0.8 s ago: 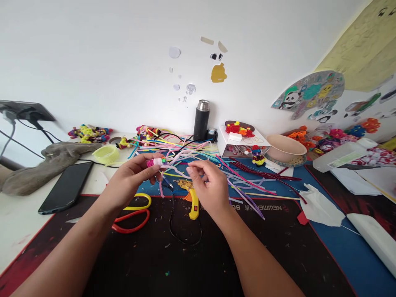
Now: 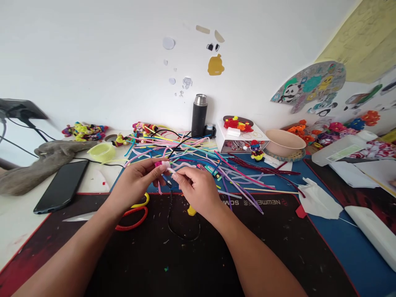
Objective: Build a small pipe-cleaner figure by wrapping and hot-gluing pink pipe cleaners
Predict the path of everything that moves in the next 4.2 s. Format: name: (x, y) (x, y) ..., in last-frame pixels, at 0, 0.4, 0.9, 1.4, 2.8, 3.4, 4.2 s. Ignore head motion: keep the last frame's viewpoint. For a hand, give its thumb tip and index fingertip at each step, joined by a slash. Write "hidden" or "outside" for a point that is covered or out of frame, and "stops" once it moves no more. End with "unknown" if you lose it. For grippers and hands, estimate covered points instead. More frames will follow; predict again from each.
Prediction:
small pink pipe-cleaner figure: (162, 166) (162, 168) (168, 176) (170, 185) (157, 165) (155, 165) (147, 161)
pale pink pipe cleaner: (171, 172) (170, 174) (175, 177) (176, 189) (173, 168) (174, 162) (160, 170)
left hand: (173, 166)/(171, 165) (172, 163)/(169, 169) (175, 178)/(173, 173) (178, 190)/(175, 188) (164, 162)/(162, 159) (155, 161)/(161, 149) (154, 157)/(152, 162)
right hand: (173, 174)/(174, 183) (172, 177)/(172, 186) (177, 173)/(180, 181) (172, 179)/(178, 184) (186, 164)/(185, 167) (173, 176)/(172, 181) (167, 185)/(167, 189)

